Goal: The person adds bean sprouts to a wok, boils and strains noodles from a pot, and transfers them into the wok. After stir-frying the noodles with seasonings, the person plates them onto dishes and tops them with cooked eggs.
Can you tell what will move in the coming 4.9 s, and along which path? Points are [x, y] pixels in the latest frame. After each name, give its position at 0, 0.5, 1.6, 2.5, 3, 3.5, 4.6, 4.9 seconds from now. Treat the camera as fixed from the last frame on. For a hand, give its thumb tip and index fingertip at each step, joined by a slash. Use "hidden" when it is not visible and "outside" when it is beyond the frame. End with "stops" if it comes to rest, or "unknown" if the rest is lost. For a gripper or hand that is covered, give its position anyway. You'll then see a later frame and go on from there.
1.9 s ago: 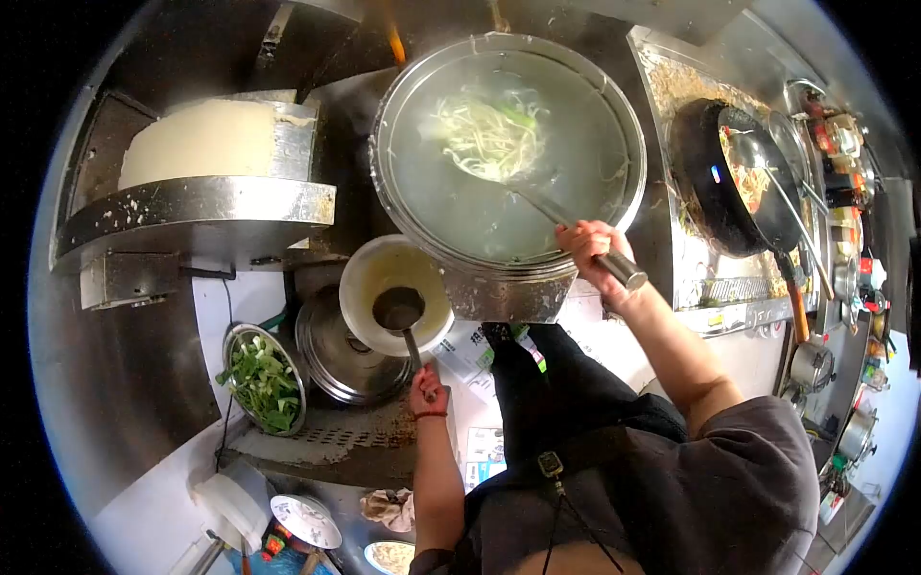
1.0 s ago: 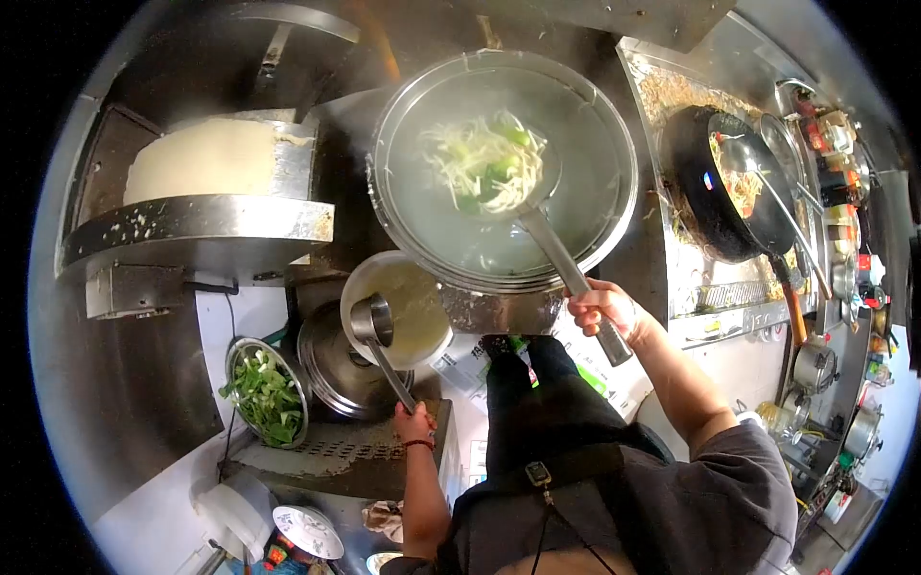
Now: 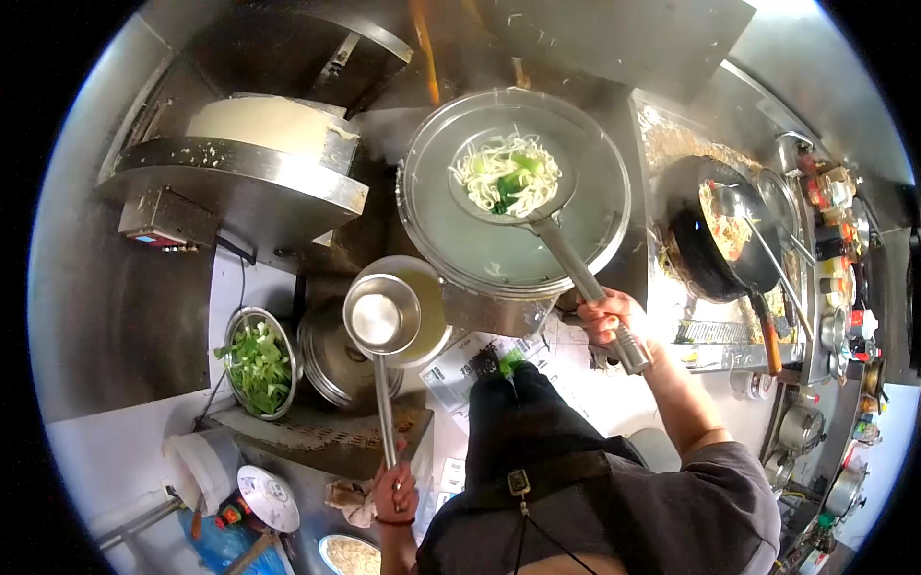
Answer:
long-handled mesh strainer: [512, 175] [579, 204] [360, 362] [383, 318] [359, 355] [460, 403] [796, 153] [675, 197]
deep steel dipper ladle: [381, 313] [441, 196] [308, 416] [333, 385] [355, 401] [426, 435] [531, 13] [456, 107]
left hand: [394, 466]/[402, 446] [483, 371]/[473, 353] [367, 490]/[367, 477] [378, 490]/[382, 468] [383, 473]/[395, 459] [413, 479]/[439, 461] [527, 281]/[503, 249] [479, 340]/[463, 317]
right hand: [597, 304]/[589, 300] [654, 341]/[647, 337] [455, 419]/[455, 422] [444, 381]/[447, 376] [463, 443]/[461, 433] [588, 540]/[576, 517] [809, 392]/[793, 368] [722, 427]/[707, 416]

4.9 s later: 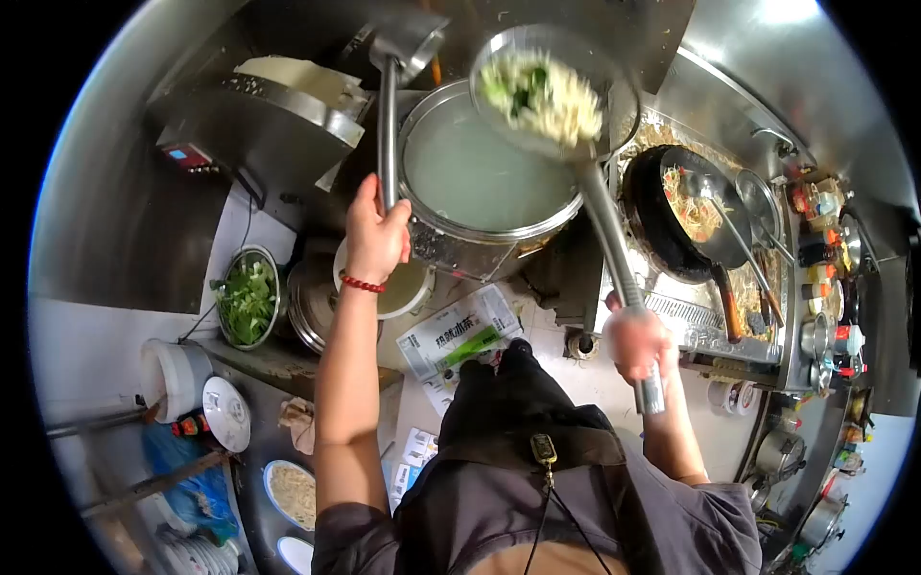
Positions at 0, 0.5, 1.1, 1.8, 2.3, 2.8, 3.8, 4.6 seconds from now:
long-handled mesh strainer: [554, 95] [498, 194] [488, 242] [370, 475] outside outside [239, 449] [527, 200]
deep steel dipper ladle: [407, 46] [391, 138] [389, 359] [297, 536] outside outside [258, 526] [391, 285]
left hand: [408, 201]/[401, 185] [382, 402]/[388, 364] [481, 556]/[473, 536] outside outside outside outside [401, 316]/[410, 311]
right hand: [639, 318]/[621, 305] [592, 342]/[581, 340] [591, 317]/[580, 320] [535, 518]/[517, 517] outside outside [511, 526]/[499, 504] [549, 214]/[559, 213]

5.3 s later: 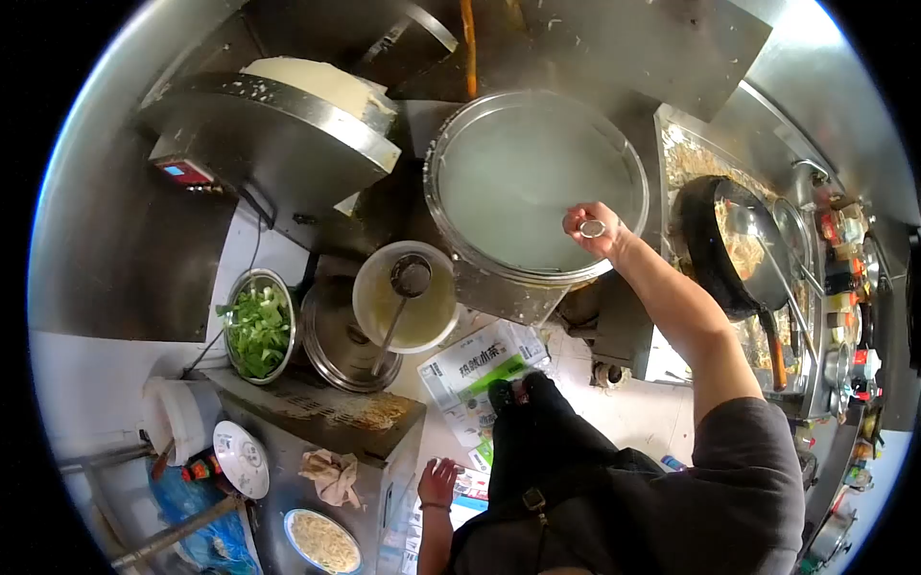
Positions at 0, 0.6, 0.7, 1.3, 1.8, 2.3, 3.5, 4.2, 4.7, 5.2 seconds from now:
long-handled mesh strainer: [587, 227] [544, 174] [542, 189] [546, 186] [367, 224] [267, 493] [423, 303] stops
long wok ladle with wooden grip: [740, 220] [740, 220] [740, 220] [740, 220] [740, 220] [740, 220] [740, 220] [762, 250] [764, 295] [802, 245]
left hand: [428, 463]/[436, 459] [442, 497]/[446, 489] [459, 510]/[462, 503] [491, 571]/[498, 565] outside outside [486, 538]/[479, 539] [782, 364]/[784, 363] [789, 381]/[785, 380] [778, 390]/[775, 394]
right hand: [573, 205]/[584, 212] [651, 372]/[628, 360] [645, 391]/[624, 373] [652, 368]/[634, 361] outside outside [755, 396]/[757, 389] [825, 357]/[824, 347] [830, 399]/[831, 383] [849, 391]/[851, 373]

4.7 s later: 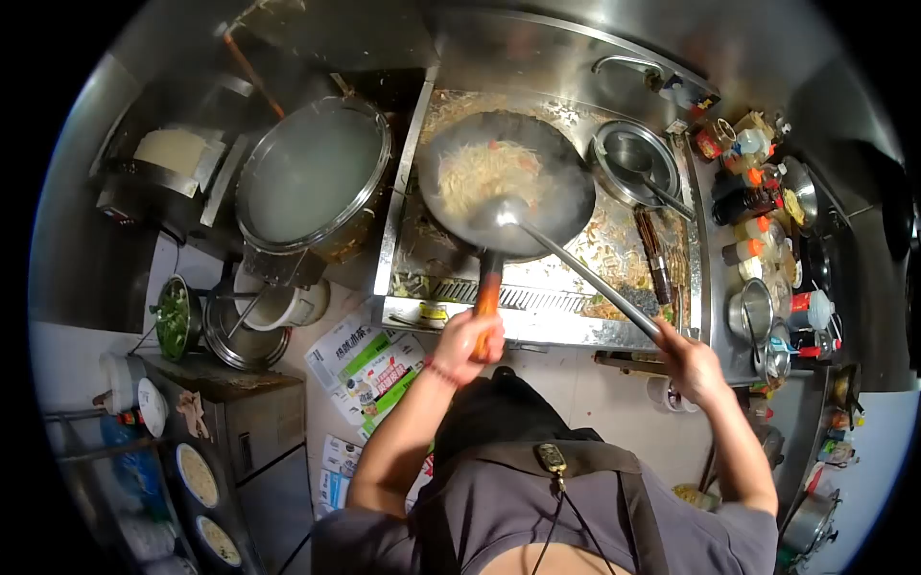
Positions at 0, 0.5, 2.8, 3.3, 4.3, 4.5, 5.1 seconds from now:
long wok ladle with wooden grip: [502, 214] [535, 137] [520, 175] stops
blue-rimmed white bowl: [197, 474] [197, 474] [257, 409] [581, 149] [310, 383] [221, 443] [193, 466]
blue-rimmed white bowl: [219, 540] [219, 540] [200, 494] [365, 245] [235, 458] [216, 501] hidden
left hand: [502, 311]/[500, 309] [476, 322]/[476, 328] [231, 529]/[229, 521] [317, 314]/[307, 274] [260, 491]/[253, 475] [246, 528]/[240, 521] [250, 490]/[253, 485]
right hand: [662, 347]/[656, 319] [691, 329]/[692, 298] [355, 397]/[349, 367] [619, 129]/[617, 126] [369, 389]/[374, 368] [238, 437]/[238, 419] [246, 466]/[250, 465]

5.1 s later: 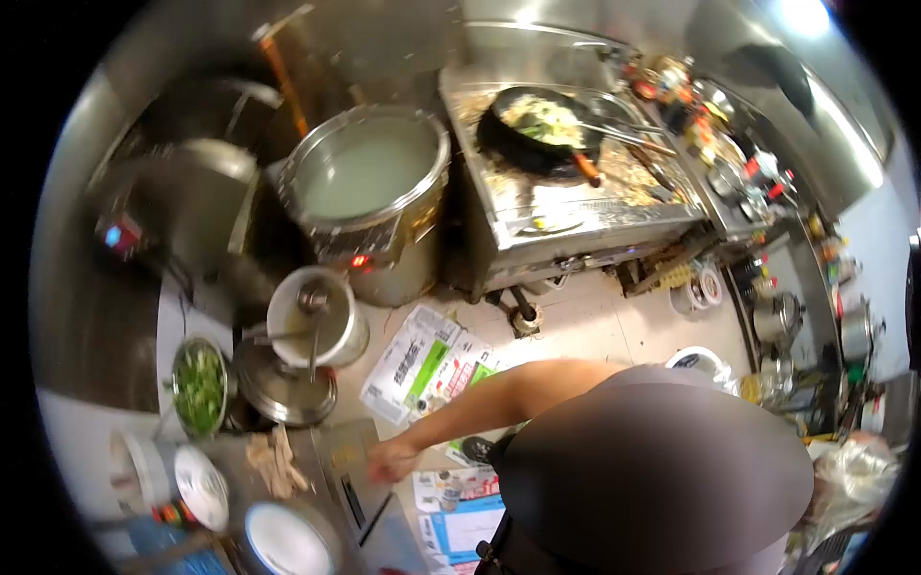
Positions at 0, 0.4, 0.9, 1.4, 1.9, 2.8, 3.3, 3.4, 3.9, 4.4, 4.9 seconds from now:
long wok ladle with wooden grip: [554, 121] [554, 121] [554, 121] [554, 121] [554, 121] [554, 121] [554, 121] [554, 121] [552, 95] [560, 97] [577, 139]
dark soy sauce bottle: [686, 119] [686, 119] [686, 115] [653, 91] [616, 83] [675, 98] [688, 116] stops
left hand: [380, 542]/[379, 536] [485, 349]/[479, 344] [559, 314]/[546, 319] [586, 315]/[576, 313] [541, 383]/[533, 384] [560, 318]/[549, 320] [609, 293]/[600, 293] [605, 313]/[595, 314] [545, 299]/[538, 295] [571, 186]/[576, 186] [627, 161]/[626, 165]
right hand: [388, 485]/[390, 484] [685, 161]/[684, 161] [678, 114]/[693, 121] [662, 102]/[658, 84] [622, 77]/[625, 79] [670, 105]/[670, 100] [685, 111]/[693, 111] [670, 118]/[671, 109] [646, 59]/[642, 55] [685, 83]/[675, 81] [700, 179]/[688, 165]

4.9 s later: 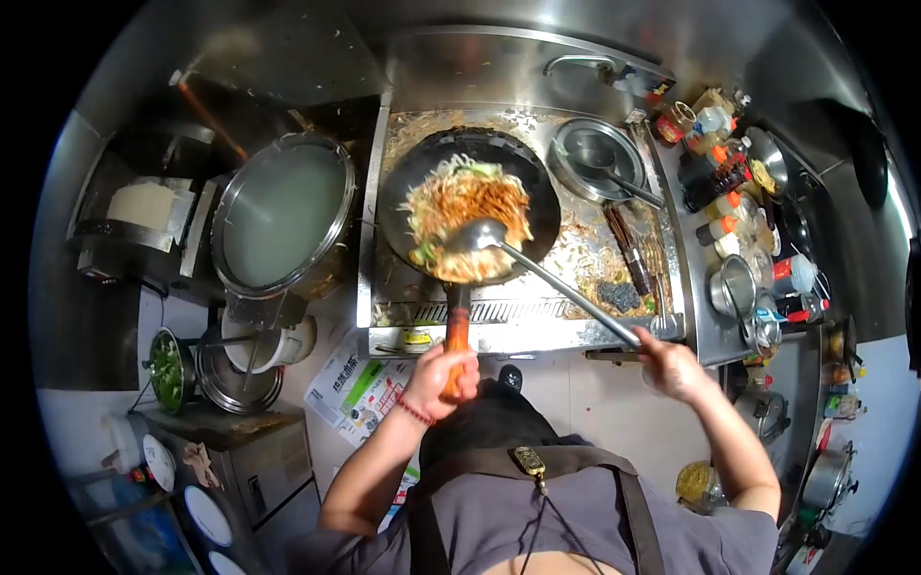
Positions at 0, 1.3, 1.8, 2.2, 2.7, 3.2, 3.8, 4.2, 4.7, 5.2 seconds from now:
black wok with wooden handle: [468, 206] [469, 204] [472, 192] [473, 187] [470, 214] [473, 190] [470, 199] [471, 192] [469, 200] [473, 188]
long wok ladle with wooden grip: [476, 237] [468, 242] [512, 131] [438, 181] [445, 171] [484, 198] [466, 199] [481, 138] [476, 208] [516, 189]
left hand: [473, 342]/[473, 343] [454, 329]/[451, 332] [465, 309]/[463, 310] [465, 309]/[461, 311] [449, 365]/[448, 363] [468, 307]/[464, 305] [453, 345]/[451, 343] [468, 307]/[463, 307] [452, 331]/[449, 332] [466, 309]/[461, 308]
right hand: [638, 352]/[631, 322] [639, 352]/[630, 324] [614, 319]/[614, 303] [534, 330]/[537, 298] [620, 308]/[616, 276] [610, 331]/[610, 308] [617, 314]/[614, 285] [598, 301]/[598, 286] [625, 325]/[619, 301] [572, 327]/[574, 316]

